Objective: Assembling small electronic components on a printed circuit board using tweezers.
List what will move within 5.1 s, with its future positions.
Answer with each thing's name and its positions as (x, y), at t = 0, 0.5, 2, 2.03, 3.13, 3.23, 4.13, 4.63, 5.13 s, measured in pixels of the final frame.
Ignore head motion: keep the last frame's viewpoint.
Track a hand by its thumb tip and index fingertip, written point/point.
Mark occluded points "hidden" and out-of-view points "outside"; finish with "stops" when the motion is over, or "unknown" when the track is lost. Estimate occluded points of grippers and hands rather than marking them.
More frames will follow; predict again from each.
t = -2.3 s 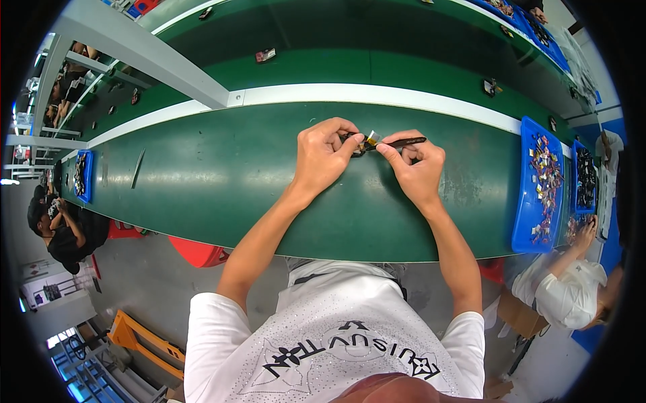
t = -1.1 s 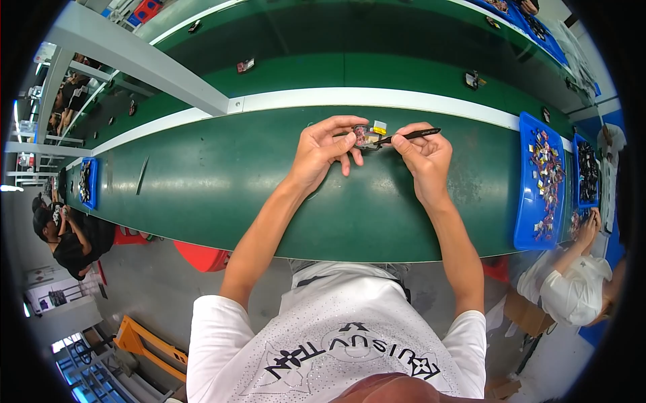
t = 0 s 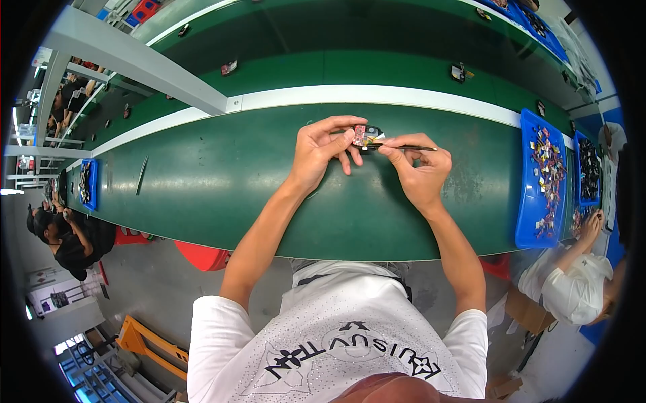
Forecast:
black tweezers: (404, 148) (403, 148) (398, 149) (398, 150) (384, 165) (385, 165) (383, 146) (378, 151) (378, 143)
small black circuit module with battery: (367, 137) (369, 136) (367, 139) (367, 139) (366, 145) (367, 145) (334, 60) stops
small black circuit module with battery: (458, 73) (458, 73) (458, 73) (458, 73) (458, 73) (458, 73) (458, 73) (413, 64) (394, 79)
left hand: (354, 131)/(364, 122) (353, 131)/(363, 122) (355, 132)/(361, 126) (355, 132)/(361, 126) (356, 139)/(356, 133) (356, 139)/(356, 133) (370, 45)/(368, 42) (376, 55)/(378, 49) (346, 65)/(349, 65)
right hand: (383, 146)/(387, 142) (381, 147)/(386, 144) (379, 149)/(386, 145) (379, 150)/(386, 146) (369, 158)/(371, 160) (370, 159)/(371, 160) (372, 145)/(379, 144) stops

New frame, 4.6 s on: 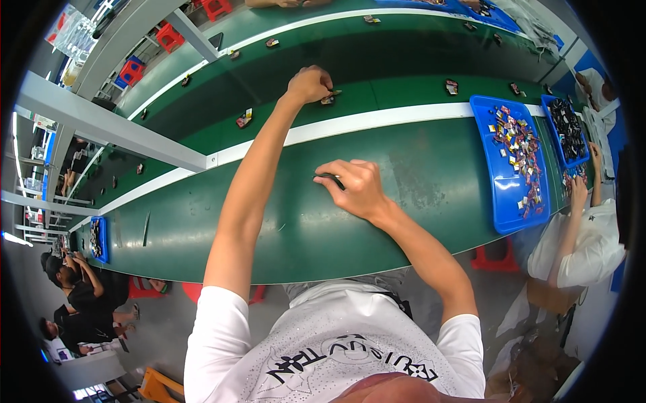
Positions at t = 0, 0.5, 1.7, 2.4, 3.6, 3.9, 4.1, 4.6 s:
black tweezers: (331, 178) (329, 171) (344, 164) (349, 161) (345, 170) stops
small black circuit module with battery: (327, 97) (304, 116) (298, 170) (301, 172) (308, 173) stops
left hand: (326, 92)/(327, 87) (299, 109)/(302, 108) (305, 169)/(306, 161) (309, 172)/(309, 163) stops
right hand: (321, 177)/(325, 175) (321, 176)/(327, 172) (335, 168)/(340, 163) (339, 169)/(342, 164) (332, 174)/(335, 170) stops

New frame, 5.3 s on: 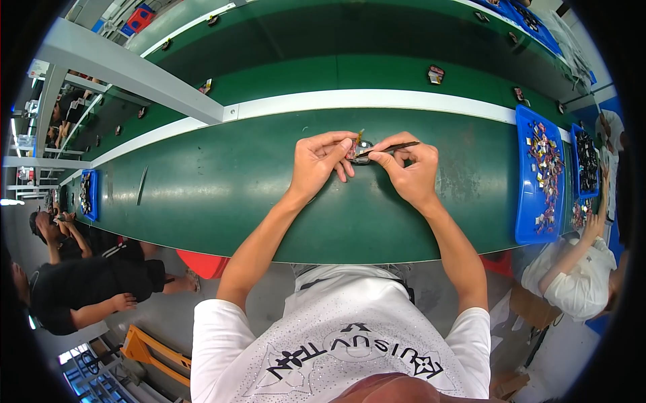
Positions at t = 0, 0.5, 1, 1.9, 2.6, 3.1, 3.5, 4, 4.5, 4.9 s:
black tweezers: (389, 148) (387, 152) (389, 151) (388, 158) (383, 165) (380, 165) (388, 145) (381, 145) (383, 144) (398, 134)
small black circuit module with battery: (360, 151) (360, 150) (358, 148) (357, 146) (355, 146) (355, 146) (303, 70) (277, 72) stops
small black circuit module with battery: (436, 75) (436, 75) (436, 75) (436, 75) (436, 75) (436, 75) (436, 75) (402, 74) (399, 80) (369, 137)
left hand: (348, 142)/(356, 137) (348, 141)/(354, 135) (346, 139)/(351, 134) (353, 146)/(355, 132) (353, 147)/(352, 137) (353, 148)/(349, 137) (301, 72)/(298, 69) (368, 55)/(372, 50) (351, 68)/(347, 66) (342, 129)/(343, 123)
right hand: (374, 152)/(378, 148) (373, 155)/(377, 151) (374, 153)/(379, 148) (371, 156)/(375, 155) (369, 160)/(371, 161) (366, 159)/(368, 162) (374, 146)/(380, 141) (370, 147)/(375, 143) (372, 146)/(377, 142) (382, 137)/(388, 132)

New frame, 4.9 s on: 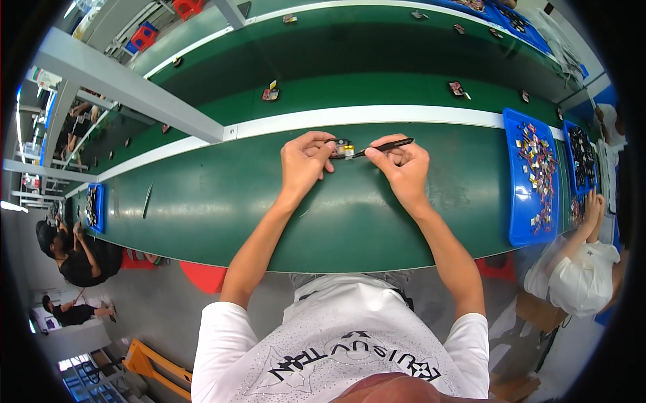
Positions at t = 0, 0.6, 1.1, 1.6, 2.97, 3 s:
black tweezers: (384, 147) (382, 151) (384, 150) (385, 150) (382, 162) (382, 162)
left hand: (331, 145)/(333, 140) (344, 154)/(344, 148) stops
right hand: (368, 151)/(374, 146) (370, 154)/(375, 150) (371, 152)/(375, 149) (371, 153)/(375, 149) (365, 163)/(369, 160) (364, 163)/(368, 160)

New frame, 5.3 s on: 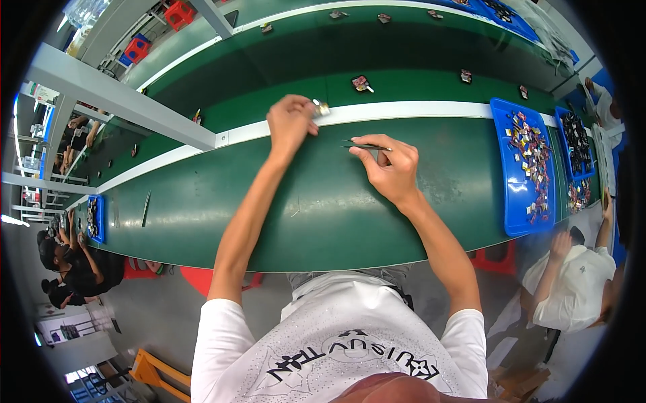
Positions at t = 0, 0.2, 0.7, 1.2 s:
small black circuit module with battery: (318, 109) (283, 84) (268, 89) (268, 89)
small black circuit module with battery: (360, 84) (360, 84) (351, 86) (329, 130)
left hand: (312, 109)/(312, 108) (280, 80)/(274, 79) (349, 81)/(344, 76) (326, 120)/(324, 121)

